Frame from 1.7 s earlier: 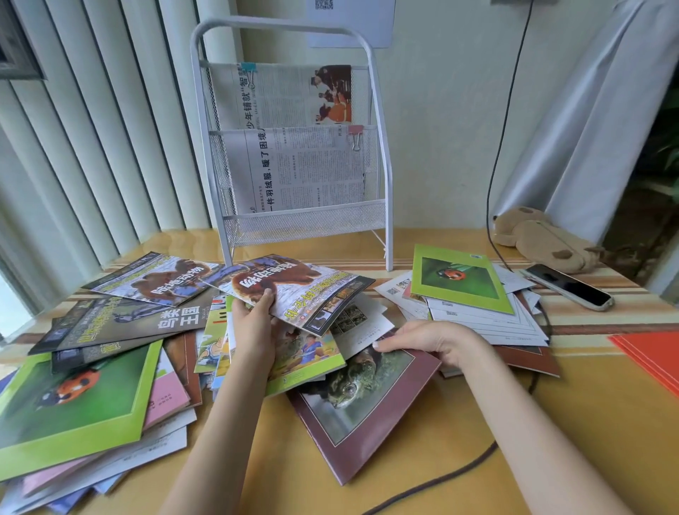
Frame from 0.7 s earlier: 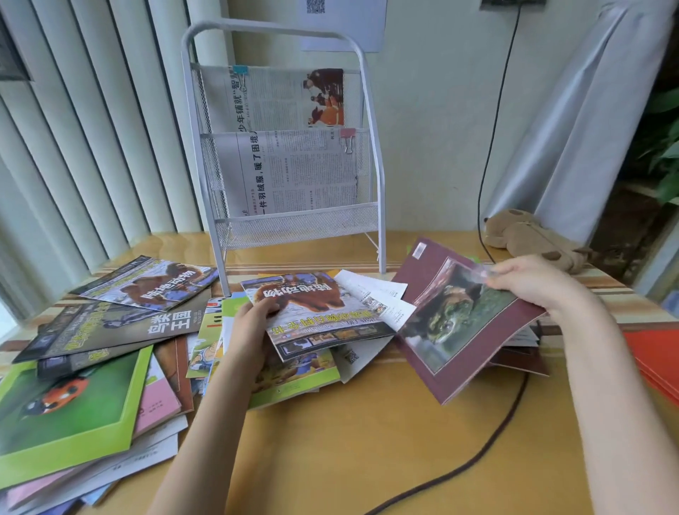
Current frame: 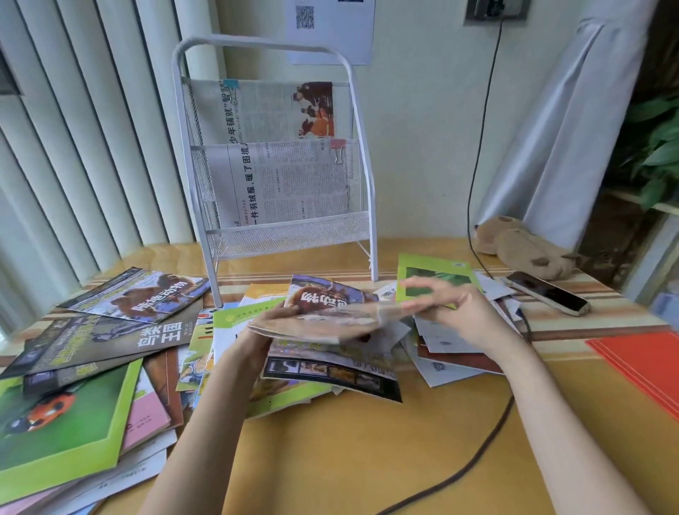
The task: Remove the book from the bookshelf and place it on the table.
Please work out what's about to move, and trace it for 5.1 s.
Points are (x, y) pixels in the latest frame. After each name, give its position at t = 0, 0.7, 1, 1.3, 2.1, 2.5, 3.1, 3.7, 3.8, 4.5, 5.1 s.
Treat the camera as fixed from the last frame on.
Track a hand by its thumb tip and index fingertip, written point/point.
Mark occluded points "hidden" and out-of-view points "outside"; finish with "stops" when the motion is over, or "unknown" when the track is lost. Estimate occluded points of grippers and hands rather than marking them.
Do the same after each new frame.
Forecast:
bear cover animal magazine: (331, 345) (308, 302) (286, 298) (318, 316) (410, 267) (405, 265) (343, 272) (320, 264) (314, 258) (307, 273) (305, 276)
reptile magazine with maroon back: (355, 316) (379, 347) (365, 316) (363, 245) (318, 275) (362, 311) (349, 326) (325, 324) (314, 309) hidden hidden
green insect magazine with ladybug back: (435, 274) (435, 274) (435, 274) (435, 274) (435, 274) (435, 274) (445, 271) (397, 233) (386, 244) (350, 302) (345, 306)
stack of white-backed story booklets (Nüwa cover): (451, 334) (451, 334) (451, 334) (451, 334) (451, 334) (451, 334) (451, 334) (451, 334) (451, 334) (451, 334) (465, 302)
left hand: (295, 315)/(308, 309) (295, 315)/(304, 307) (291, 323)/(294, 315) (276, 303)/(299, 304) (351, 324)/(353, 311) (277, 269)/(322, 292) (322, 308)/(300, 287) (312, 304)/(318, 297) (308, 299)/(320, 297) (318, 316)/(318, 305) (319, 313)/(317, 303)
right hand: (413, 315)/(401, 306) (439, 310)/(419, 317) (451, 291)/(432, 290) (415, 277)/(402, 273) (376, 290)/(361, 291) (412, 281)/(409, 283) (406, 304)/(420, 287) (439, 214)/(429, 214) (402, 200)/(399, 208) (383, 276)/(421, 245) (422, 296)/(422, 271)

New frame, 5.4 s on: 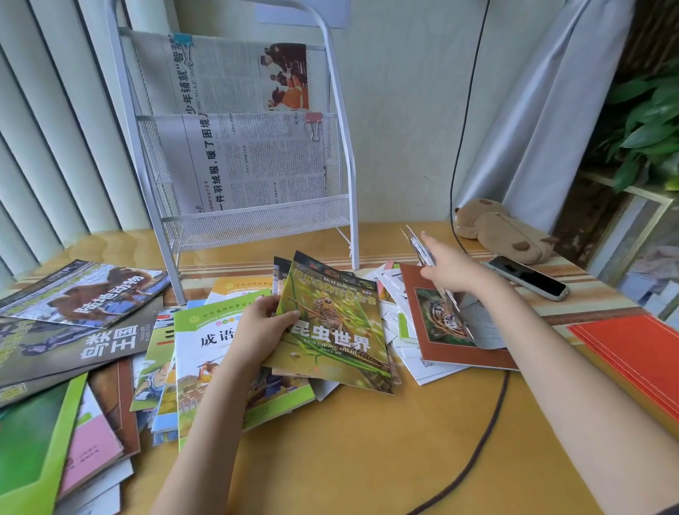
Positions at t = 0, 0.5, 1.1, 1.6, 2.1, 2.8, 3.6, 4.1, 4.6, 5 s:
green insect magazine with ladybug back: (330, 324) (331, 324) (330, 324) (332, 324) (333, 324) (333, 324) (333, 326) (337, 322) (335, 285) (339, 279)
stack of white-backed story booklets (Nüwa cover): (451, 292) (447, 313) (460, 305) (462, 311) (470, 307) (469, 306) (465, 307) (432, 303) (321, 320) (319, 340)
left hand: (298, 311)/(297, 300) (298, 309)/(296, 299) (298, 309)/(296, 300) (298, 310)/(295, 302) (299, 310)/(297, 300) (298, 309)/(298, 301) (298, 309)/(296, 299) (300, 311)/(300, 301) (259, 293)/(278, 302) (273, 300)/(290, 309)
right hand: (423, 269)/(423, 227) (424, 294)/(402, 267) (414, 303)/(414, 279) (443, 287)/(431, 247) (412, 308)/(422, 277) (412, 308)/(423, 283) (444, 316)/(438, 279) (415, 306)/(388, 268) (362, 364)/(306, 313) (360, 349)/(307, 331)

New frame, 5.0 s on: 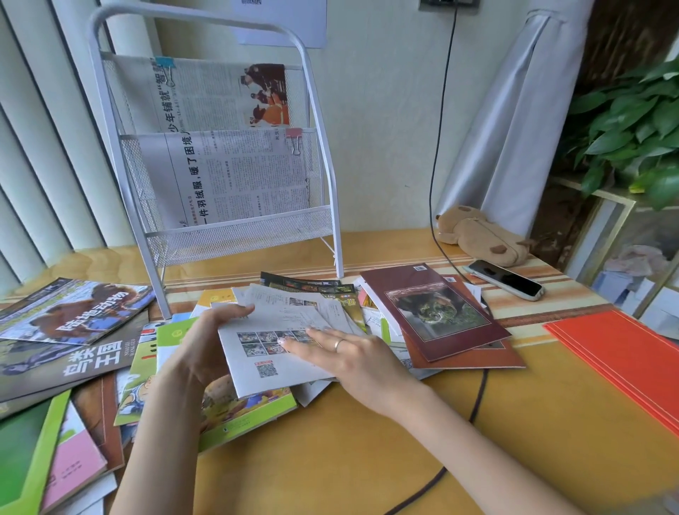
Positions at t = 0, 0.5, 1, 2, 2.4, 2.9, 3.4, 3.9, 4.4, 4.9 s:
green insect magazine with ladybug back: (318, 287) (344, 299) (343, 294) (404, 314) (412, 307) stops
stack of white-backed story booklets (Nüwa cover): (284, 340) (289, 342) (296, 345) (259, 309) (267, 299) (308, 309) (324, 304) (322, 303) (297, 256) (337, 316)
left hand: (256, 309)/(273, 318) (269, 324)/(266, 323) (267, 324)/(270, 321) (216, 298)/(230, 292) (228, 292)/(235, 280) (287, 307)/(289, 289) (287, 307)/(289, 295) (288, 318)/(290, 297) (285, 280)/(289, 253) (338, 353)/(335, 286)
right hand: (341, 354)/(289, 338) (330, 381)/(307, 316) (341, 295)/(344, 283) (442, 290)/(450, 283) (342, 270)/(346, 252) (341, 290)/(353, 277) (372, 291)/(376, 284) (369, 296)/(376, 307) (345, 265)/(317, 279) (357, 310)/(352, 308)

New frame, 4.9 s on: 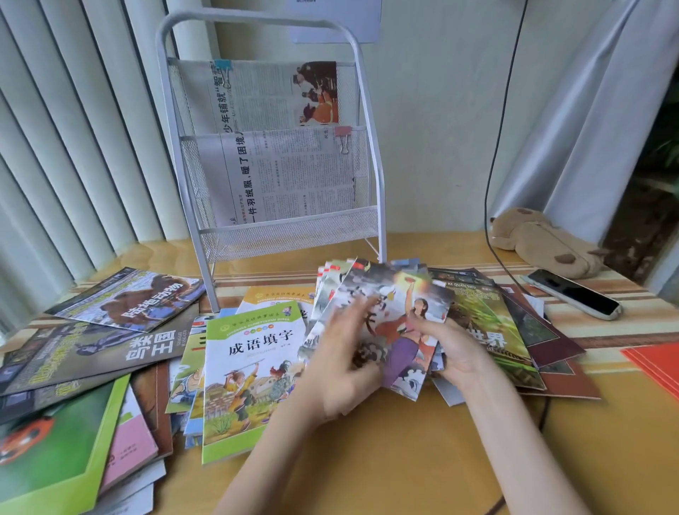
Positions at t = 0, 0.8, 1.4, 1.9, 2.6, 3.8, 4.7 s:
stack of white-backed story booklets (Nüwa cover): (382, 324) (395, 314) (390, 318) (383, 315) (322, 291) (248, 324) (254, 325)
Nezha story booklet with sea cover: hidden (434, 258) (436, 246) (456, 246) (406, 275) (215, 308) (215, 299)
green and white idiom puzzle book: (253, 374) (253, 374) (253, 374) (253, 374) (253, 374) (253, 389) (390, 349)
left hand: (383, 364)/(381, 293) (346, 322)/(343, 291) (354, 328)/(346, 318) (347, 319)/(348, 309) (317, 298)/(309, 286) (197, 330)/(204, 324) (185, 324)/(190, 316)
right hand: (403, 318)/(397, 316) (443, 295)/(425, 294) (449, 286)/(436, 275) (480, 288)/(482, 272) (434, 299)/(442, 288) (304, 343)/(316, 322) (426, 313)/(443, 301)

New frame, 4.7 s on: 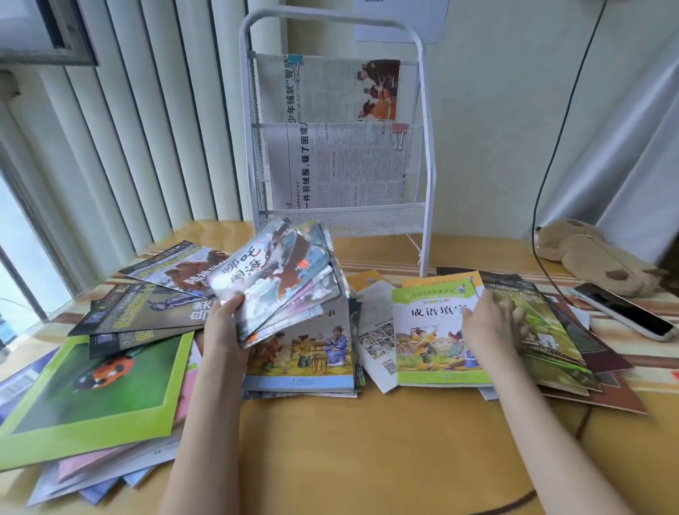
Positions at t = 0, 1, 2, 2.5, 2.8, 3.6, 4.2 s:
stack of white-backed story booklets (Nüwa cover): (302, 303) (312, 312) (294, 312) (312, 373) (312, 376) (323, 376) (330, 390)
Nezha story booklet with sea cover: (271, 274) (281, 280) (261, 273) (305, 321) (313, 330) (318, 331) (316, 338)
green and white idiom puzzle book: (437, 334) (498, 359) stops
blue idiom story book: (302, 350) (306, 365) (431, 321) (431, 325) (431, 325) (431, 325) (435, 316)
left hand: (244, 294)/(247, 288) (255, 294)/(254, 289) (238, 292)/(234, 291) (268, 309)/(252, 317) (295, 315)/(268, 288) (270, 310)/(266, 306) (283, 320)/(272, 321)
right hand: (467, 311)/(485, 301) (338, 325)/(370, 309) (463, 316)/(468, 307) (336, 314)/(354, 312) (341, 312)/(349, 310) (353, 307)/(367, 296) (370, 317)/(365, 301)

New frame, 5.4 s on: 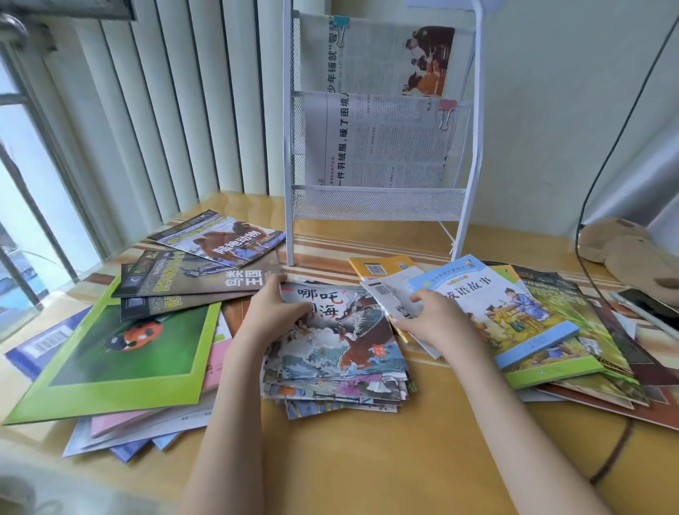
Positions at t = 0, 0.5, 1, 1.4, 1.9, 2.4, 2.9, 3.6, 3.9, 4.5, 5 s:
stack of white-backed story booklets (Nüwa cover): (337, 384) (338, 385) (360, 392) (382, 420) stops
Nezha story booklet with sea cover: (334, 334) (338, 334) (344, 339) (378, 431) (378, 431) (378, 431) (378, 431) (324, 378) hidden hidden hidden
pair of white-backed story booklets (Shennong cover): (398, 299) (391, 295) (391, 291) (365, 277) (360, 301) (346, 314) (361, 319) (336, 323) (343, 340) (357, 354) (357, 354)
orange idiom story book: (384, 268) (384, 268) (384, 268) (384, 268) (384, 268) (384, 268) (384, 268) (384, 268) (401, 286) (413, 241) (460, 298)
left hand: (311, 302)/(291, 275) (312, 299)/(288, 283) (306, 288)/(290, 292) (271, 238)/(312, 253) (254, 227)/(342, 237) (322, 289)/(326, 299) (343, 308)/(337, 305) (313, 313)/(302, 312) (322, 331)/(276, 303) (355, 314)/(307, 240) (468, 276)/(435, 249)
right hand: (394, 317)/(412, 301) (400, 309)/(405, 301) (414, 305)/(404, 293) (394, 265)/(368, 265) (302, 270)/(300, 285) (358, 302)/(366, 293) (377, 371)/(371, 315) (352, 315)/(359, 298) (390, 323)/(401, 287) (501, 236)/(487, 250) (533, 214)/(519, 221)

